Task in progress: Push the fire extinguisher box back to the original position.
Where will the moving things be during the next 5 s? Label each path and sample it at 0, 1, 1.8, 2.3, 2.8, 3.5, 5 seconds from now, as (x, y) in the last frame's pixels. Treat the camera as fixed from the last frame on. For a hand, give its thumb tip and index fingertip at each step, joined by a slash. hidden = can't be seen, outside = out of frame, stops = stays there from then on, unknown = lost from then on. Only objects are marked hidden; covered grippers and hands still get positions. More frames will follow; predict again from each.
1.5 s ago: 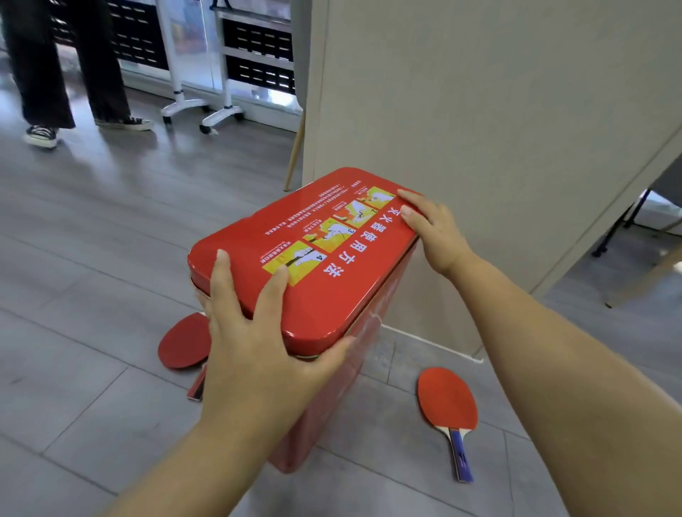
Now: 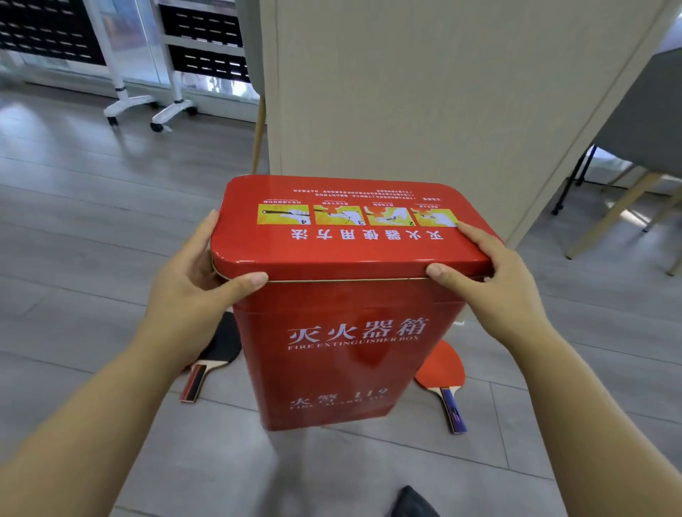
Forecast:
red fire extinguisher box: (343, 298) (369, 259) (381, 238) (385, 232) (386, 228) (387, 226) (462, 106)
left hand: (263, 282)/(233, 208) (323, 245)/(305, 188) (325, 210)/(318, 161) (336, 202)/(330, 155) (339, 195)/(333, 149) (337, 195)/(333, 147) unknown
right hand: (426, 265)/(455, 215) (448, 242)/(471, 187) (448, 228)/(481, 182) (455, 218)/(485, 175) (452, 211)/(484, 170) (452, 209)/(486, 171) unknown

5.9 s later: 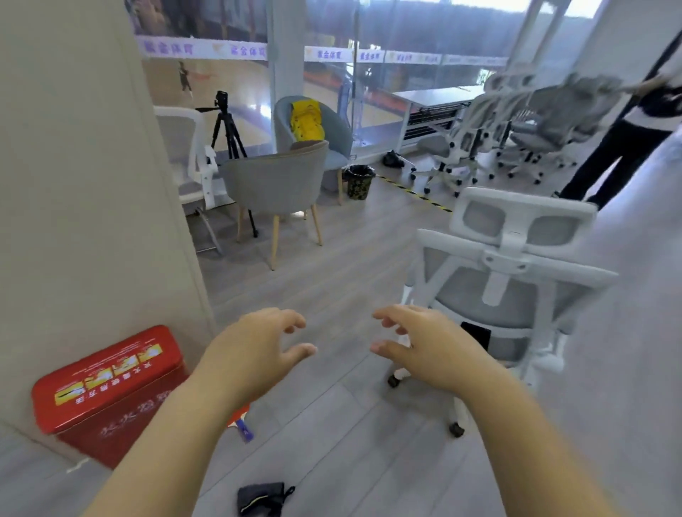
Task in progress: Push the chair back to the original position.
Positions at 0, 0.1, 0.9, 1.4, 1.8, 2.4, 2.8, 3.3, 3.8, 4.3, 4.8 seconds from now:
white office chair with headrest: (499, 298) (499, 298) (499, 298) (493, 278) (486, 272) (450, 252) (407, 245) (347, 241) (297, 234) (272, 224) (264, 221)
left hand: (319, 340)/(310, 318) (370, 336)/(360, 315) (495, 280)/(483, 266) (474, 252)/(467, 238) (468, 243)/(460, 232) (442, 229)/(433, 221) (400, 225)/(391, 219) (332, 222)/(323, 215) (273, 210)/(264, 204) (246, 199)/(240, 196) (237, 193)/(226, 188)
right hand: (367, 340)/(366, 308) (420, 340)/(416, 309) (579, 285)/(583, 270) (541, 277)/(547, 258) (533, 255)/(535, 246) (497, 234)/(496, 219) (451, 219)/(449, 207) (387, 212)/(383, 198) (329, 201)/(325, 190) (301, 184)/(296, 177) (290, 178)/(286, 172)

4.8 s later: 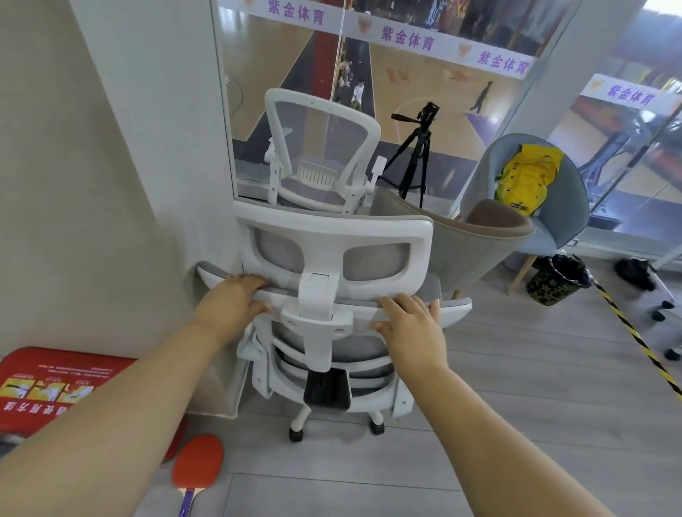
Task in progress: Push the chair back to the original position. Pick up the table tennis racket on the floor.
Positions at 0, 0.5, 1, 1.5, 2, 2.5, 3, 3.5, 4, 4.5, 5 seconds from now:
left hand: (266, 301)/(265, 279) (242, 362)/(240, 351) outside outside outside unknown
right hand: (378, 319)/(381, 300) (366, 351)/(373, 336) outside/(278, 516) outside outside outside outside outside outside outside/(11, 480) outside/(3, 496)

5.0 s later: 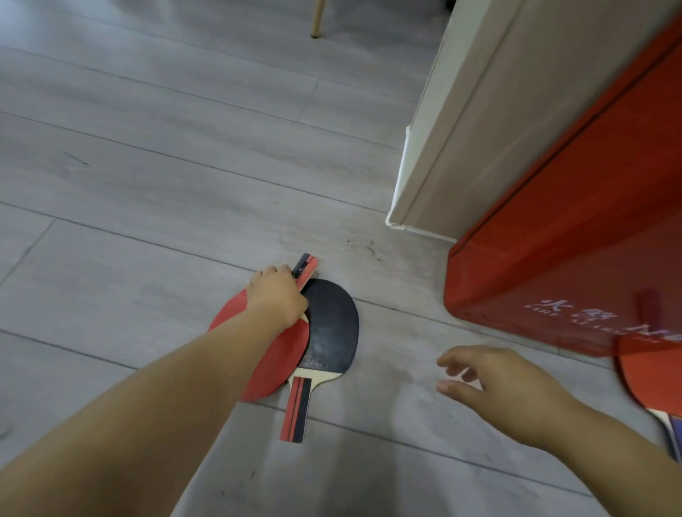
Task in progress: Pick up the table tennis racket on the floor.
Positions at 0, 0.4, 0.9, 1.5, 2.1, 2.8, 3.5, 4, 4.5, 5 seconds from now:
red racket with red-black handle: (269, 336) (268, 331) (330, 337) (404, 315) (360, 332) (416, 348) (504, 387) (491, 384) (516, 463) hidden
black racket with red-black handle: (329, 333) (329, 333) (329, 333) (313, 333) (301, 324) (395, 349) (464, 385) (455, 383) (480, 469) hidden
orange-red racket with blue handle: (654, 375) (654, 375) (654, 375) (654, 375) (654, 375) (654, 375) (660, 376) (668, 409) outside hidden
left hand: (301, 301)/(287, 281) (318, 360)/(328, 340) (343, 374)/(334, 337) (330, 416)/(305, 407) (360, 343)/(382, 371) (423, 414)/(424, 413) (514, 455)/(529, 470) (501, 455)/(508, 469) outside unknown
right hand: (432, 381)/(430, 362) (384, 370)/(394, 327) (391, 358)/(390, 380) (454, 345)/(442, 355) (357, 395)/(372, 403) (533, 416)/(528, 403) (665, 464)/outside (644, 460)/(652, 470) outside unknown

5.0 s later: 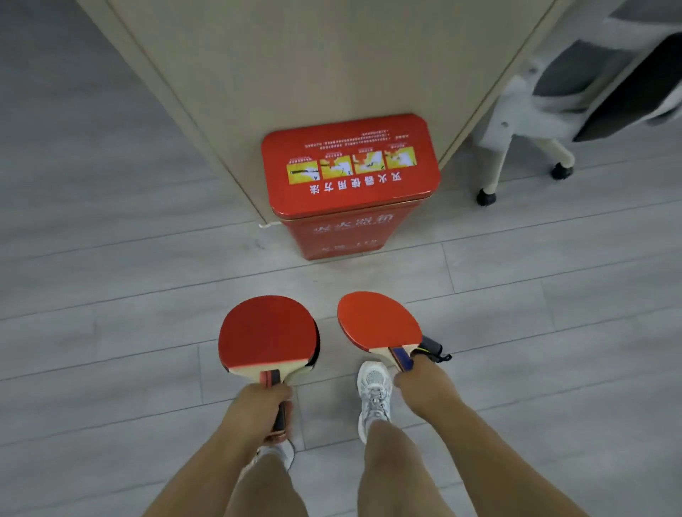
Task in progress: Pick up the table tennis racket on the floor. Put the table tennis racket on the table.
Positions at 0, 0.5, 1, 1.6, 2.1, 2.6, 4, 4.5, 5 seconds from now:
red racket with red-black handle: (267, 339) (371, 245) hidden hidden hidden hidden hidden hidden hidden
black racket with red-black handle: (279, 348) (400, 272) hidden hidden hidden hidden hidden hidden hidden
orange-red racket with blue handle: (380, 325) (602, 301) hidden hidden hidden hidden hidden hidden hidden
left hand: (289, 398)/(291, 411) (375, 383)/(372, 396) unknown
right hand: (401, 377)/(404, 376) (585, 430)/(607, 443) unknown

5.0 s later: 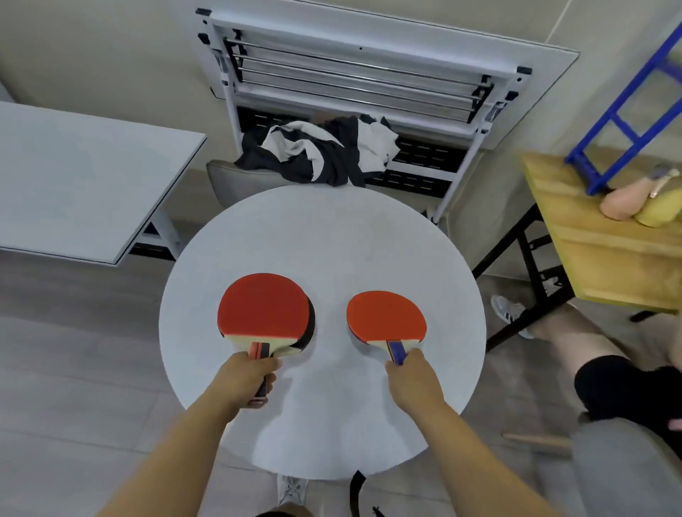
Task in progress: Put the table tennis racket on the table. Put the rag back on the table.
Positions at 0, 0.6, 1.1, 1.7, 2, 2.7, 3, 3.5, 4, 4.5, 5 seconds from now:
red racket with red-black handle: (263, 312) (247, 274) (259, 278) (254, 272) (228, 272) (229, 277) (228, 276) (250, 292) (256, 296) (256, 296) hidden
black racket with red-black handle: (296, 322) (279, 282) (268, 289) (261, 286) hidden hidden hidden (251, 314) (259, 314) (259, 314) hidden
orange-red racket with blue handle: (387, 321) (348, 275) (347, 277) (315, 259) (270, 267) (268, 274) (266, 273) (259, 278) (258, 278) (258, 278) hidden
left hand: (278, 366)/(272, 367) (248, 323)/(236, 321) (252, 321)/(237, 320) (255, 292)/(236, 297) (257, 283)/(255, 296) (232, 277)/(217, 278) (234, 280)/(230, 278) (235, 280)/(227, 275) (232, 265)/(223, 262) (396, 396)/(385, 379) outside
right hand: (391, 360)/(399, 364) (343, 319)/(352, 321) (342, 325)/(352, 326) (304, 313)/(312, 308) (262, 316)/(272, 311) (290, 286)/(314, 283) (288, 288)/(292, 286) (271, 293)/(289, 292) (289, 295)/(300, 299) (429, 458)/(441, 439) outside

